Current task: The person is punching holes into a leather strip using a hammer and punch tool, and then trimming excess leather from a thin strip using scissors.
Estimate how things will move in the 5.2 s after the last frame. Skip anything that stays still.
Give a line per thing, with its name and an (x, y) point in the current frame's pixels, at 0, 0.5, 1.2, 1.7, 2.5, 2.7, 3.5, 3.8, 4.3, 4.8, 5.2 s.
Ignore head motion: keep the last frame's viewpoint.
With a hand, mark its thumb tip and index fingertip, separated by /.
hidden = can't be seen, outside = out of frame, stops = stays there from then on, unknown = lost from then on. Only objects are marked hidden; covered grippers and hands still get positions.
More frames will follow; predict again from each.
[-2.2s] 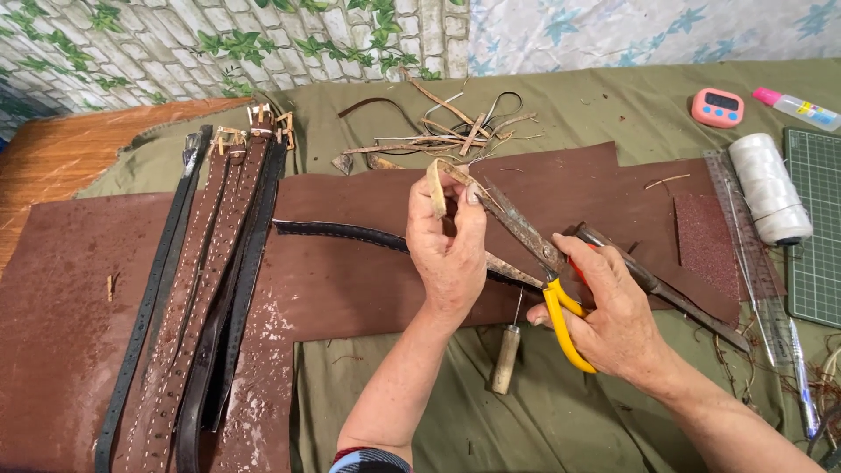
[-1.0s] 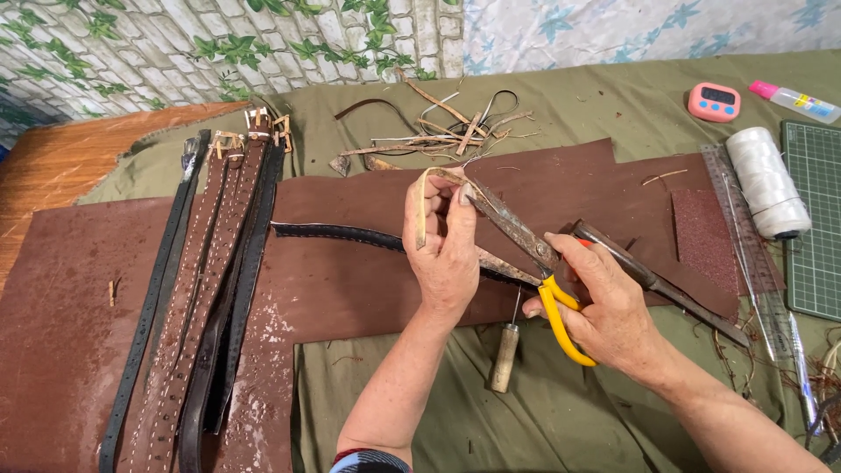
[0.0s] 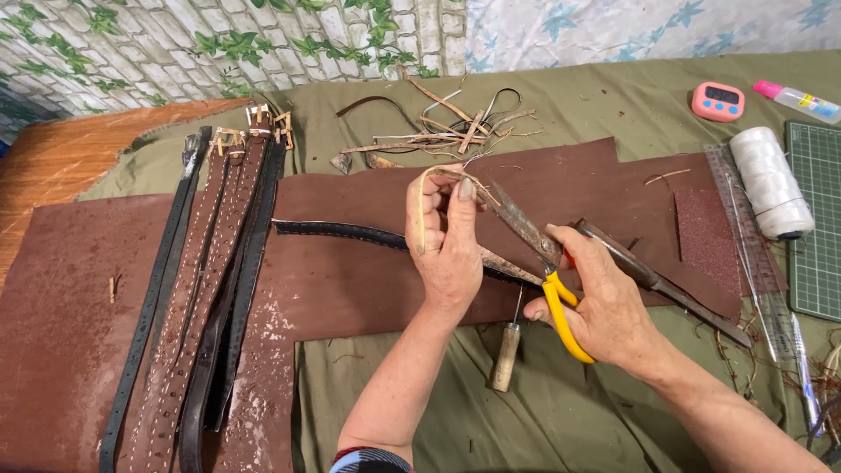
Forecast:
thin tan leather strip: (465, 177) (469, 181) (471, 182) (472, 182) (474, 179) (474, 179) (475, 175) (477, 172) (485, 177) (498, 180) (499, 180)
left hand: (463, 182)/(458, 172) (468, 189)/(463, 175) (471, 190)/(469, 175) (473, 188)/(470, 173) (477, 188)/(475, 179) (480, 188)/(476, 180) (482, 185)/(478, 182) (488, 187)/(483, 183) (494, 194)/(487, 188) (502, 197)/(498, 191) (504, 195)/(497, 191)
right hand: (522, 309)/(554, 226) (524, 305)/(553, 230) (527, 301)/(553, 233) (531, 296)/(550, 238) (529, 291)/(550, 239) (531, 286)/(550, 238) (541, 280)/(554, 240) (540, 276)/(555, 241) (533, 291)/(558, 239) (541, 281)/(559, 246) (547, 277)/(560, 245)

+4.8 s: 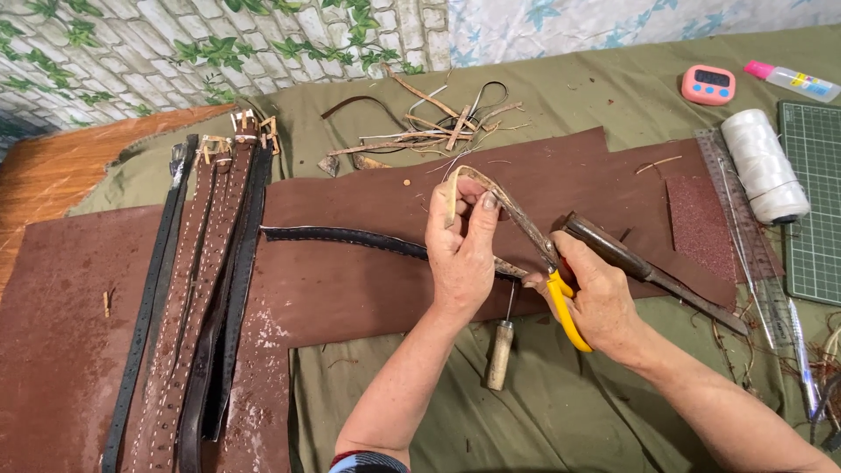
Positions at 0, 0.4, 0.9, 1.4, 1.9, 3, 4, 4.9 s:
left hand: (484, 196)/(480, 190) (486, 194)/(479, 190) (493, 193)/(496, 193) (496, 196)/(502, 200) (497, 196)/(502, 198) (496, 193)/(508, 206) (493, 189)/(497, 198) (498, 191)/(507, 199)
right hand: (531, 278)/(548, 242) (537, 273)/(549, 241) (546, 273)/(554, 243) (534, 278)/(555, 237) (544, 266)/(554, 234) (530, 276)/(553, 235) (534, 268)/(546, 238) (536, 266)/(545, 237)

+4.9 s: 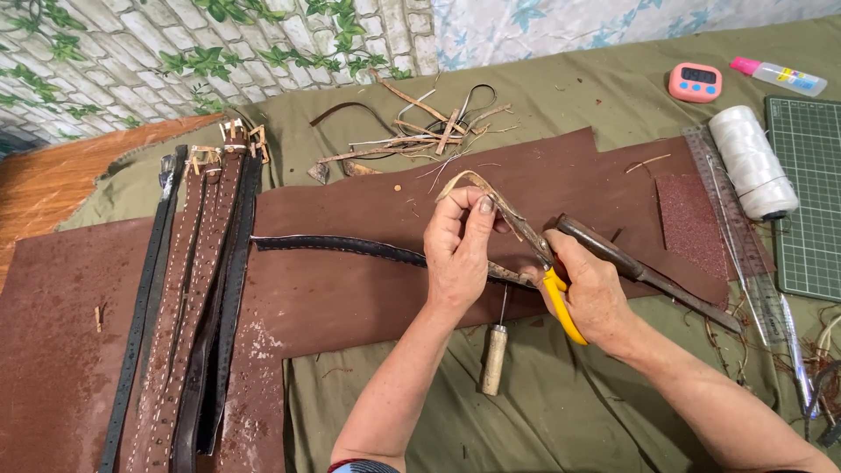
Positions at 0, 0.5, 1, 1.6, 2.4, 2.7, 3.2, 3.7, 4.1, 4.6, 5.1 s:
thin tan leather strip: (482, 187) (480, 188) (491, 192) (494, 194) (478, 197) (479, 197) (482, 200) (486, 203) (489, 203) stops
right hand: (528, 270)/(537, 241) (523, 273)/(542, 237) (524, 277)/(544, 238) (532, 269)/(540, 242) (520, 278)/(539, 240) (523, 276)/(538, 242) (529, 275)/(536, 248) (520, 287)/(545, 240) (518, 275)/(537, 242) (522, 280)/(544, 239) (522, 272)/(539, 238)

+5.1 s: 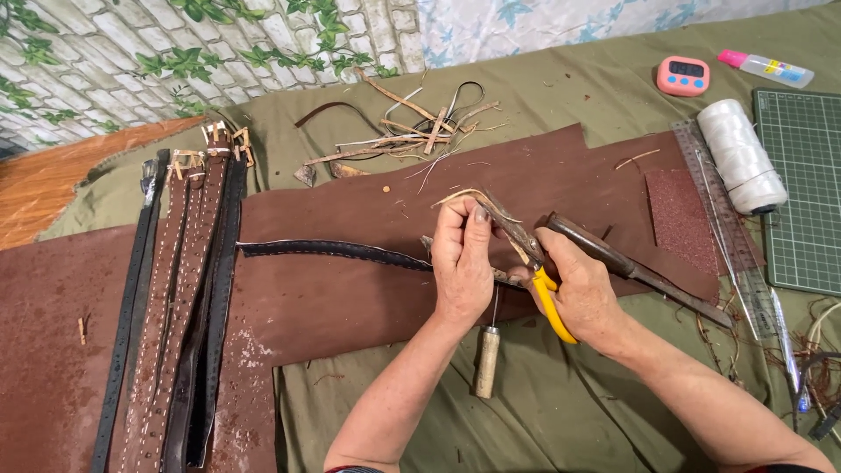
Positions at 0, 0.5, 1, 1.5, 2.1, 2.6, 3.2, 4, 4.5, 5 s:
yellow and red handled scissors: (534, 252) (530, 252) (531, 255) (531, 255) (531, 254) (533, 253) (534, 254) (573, 227) (560, 236) (560, 242)
thin tan leather strip: (481, 202) (474, 202) (474, 205) (475, 207) (478, 209) (480, 209) (491, 212) (509, 217) (502, 221) (491, 217)
left hand: (479, 208)/(491, 217) (464, 202)/(473, 206) (462, 206)/(473, 211) (462, 205)/(475, 211) (469, 207)/(480, 214) (468, 207)/(481, 214) (479, 209)/(487, 215) (500, 212)/(503, 216) (494, 205)/(499, 201) (487, 202)/(499, 203)
right hand: (512, 269)/(529, 235) (512, 273)/(530, 242) (507, 274)/(529, 239) (509, 274)/(522, 242) (508, 275)/(529, 239) (513, 275)/(531, 239) (512, 276)/(530, 241) (537, 266)/(542, 223) (531, 284)/(532, 236) (530, 285)/(530, 238)

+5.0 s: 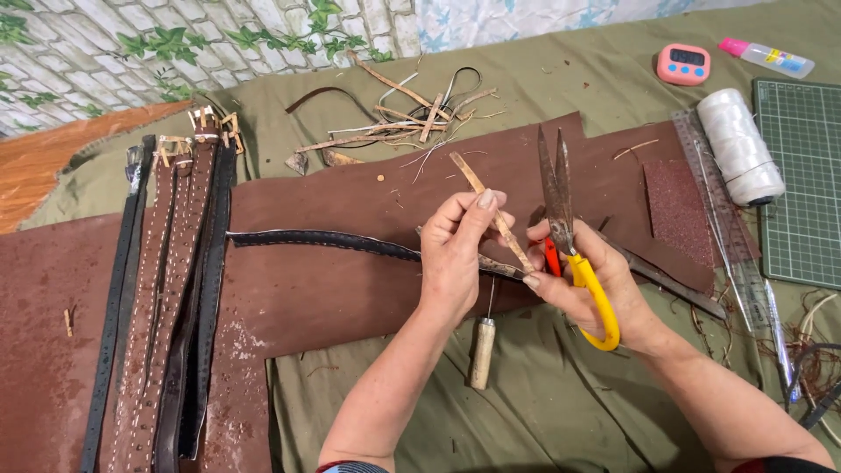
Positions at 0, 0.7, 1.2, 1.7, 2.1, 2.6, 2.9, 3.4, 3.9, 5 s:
yellow and red handled scissors: (562, 236) (583, 214) (555, 212) (512, 230) (511, 229) (506, 231) (507, 233) stops
thin tan leather strip: (493, 210) (462, 194) (481, 190) (444, 181) (448, 178) (448, 182) (451, 184) (451, 185) (452, 187) (458, 187)
left hand: (489, 195)/(501, 196) (445, 171)/(455, 163) (467, 179)/(473, 160) (425, 176)/(430, 150) (433, 179)/(437, 169) (432, 183)/(435, 174) (438, 186)/(439, 177) (437, 187)/(437, 181) (435, 186)/(436, 181) (451, 189)/(447, 183)
right hand: (531, 280)/(531, 233) (543, 246)/(553, 210) (523, 249)/(531, 200) (488, 275)/(515, 212) (486, 274)/(514, 212) (482, 276)/(508, 211) (482, 274)/(508, 216) (483, 279)/(510, 218) stops

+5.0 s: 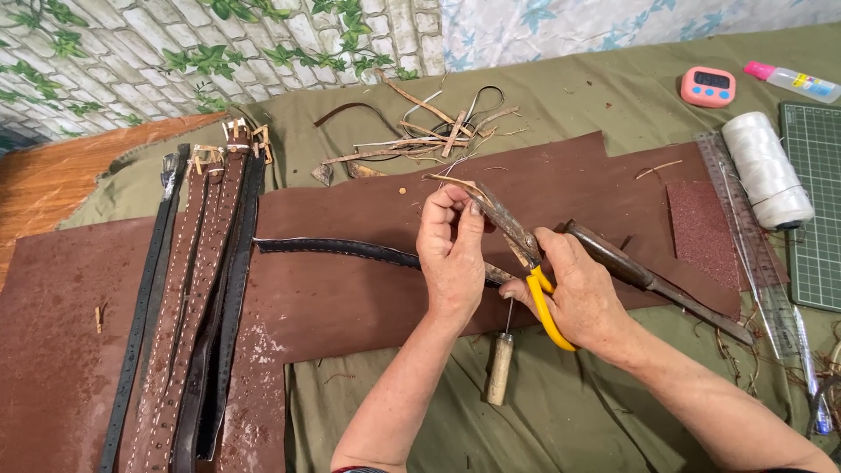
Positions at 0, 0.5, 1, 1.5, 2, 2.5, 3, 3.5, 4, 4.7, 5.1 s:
right hand: (502, 290)/(534, 234) (504, 279)/(534, 234) (500, 296)/(533, 234) (503, 289)/(531, 238) (502, 282)/(532, 237) (504, 280)/(533, 236) (498, 296)/(532, 234) (501, 288)/(531, 240) (501, 279)/(527, 240) (502, 292)/(528, 240) (500, 283)/(524, 248)

